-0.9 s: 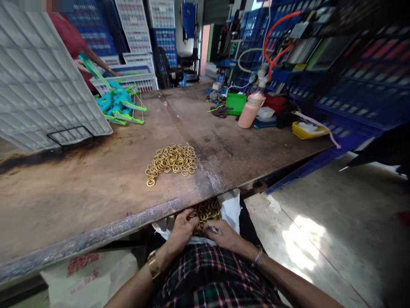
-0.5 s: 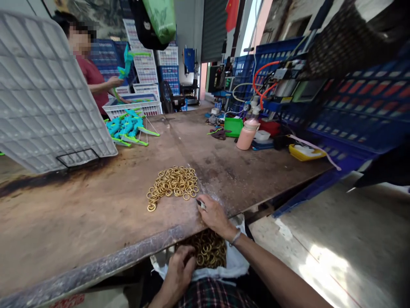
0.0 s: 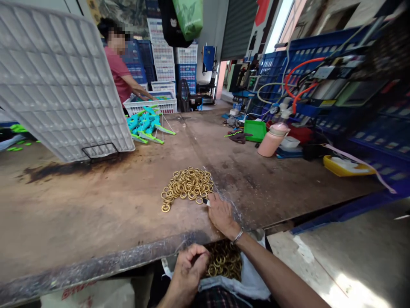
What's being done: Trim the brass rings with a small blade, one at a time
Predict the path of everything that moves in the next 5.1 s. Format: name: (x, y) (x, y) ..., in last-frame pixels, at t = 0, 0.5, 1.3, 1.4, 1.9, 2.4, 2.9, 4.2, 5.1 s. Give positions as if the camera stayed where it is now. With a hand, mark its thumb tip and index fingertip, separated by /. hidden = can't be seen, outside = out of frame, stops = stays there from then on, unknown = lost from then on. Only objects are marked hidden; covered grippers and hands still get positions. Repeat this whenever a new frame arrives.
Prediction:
small trimming blade: (206, 202) (209, 214) (207, 227) (207, 228) (198, 236) (197, 237) (198, 204) (200, 224) (190, 236)
brass ring: hidden (196, 219) (198, 238) (197, 239) (195, 236) (195, 238) hidden hidden hidden
left hand: (207, 253)/(208, 262) (196, 226)/(192, 215) (198, 237)/(199, 245) (198, 238)/(199, 245) (196, 237)/(197, 246) (200, 246)/(200, 256) (189, 237)/(188, 235) (191, 235)/(193, 245) (186, 236)/(187, 247)
right hand: (212, 203)/(209, 200) (202, 217)/(202, 221) (200, 231)/(201, 236) (200, 231)/(201, 237) (201, 238)/(198, 241) (203, 236)/(199, 234) (202, 207)/(200, 202) (191, 229)/(194, 234) (197, 237)/(191, 235)

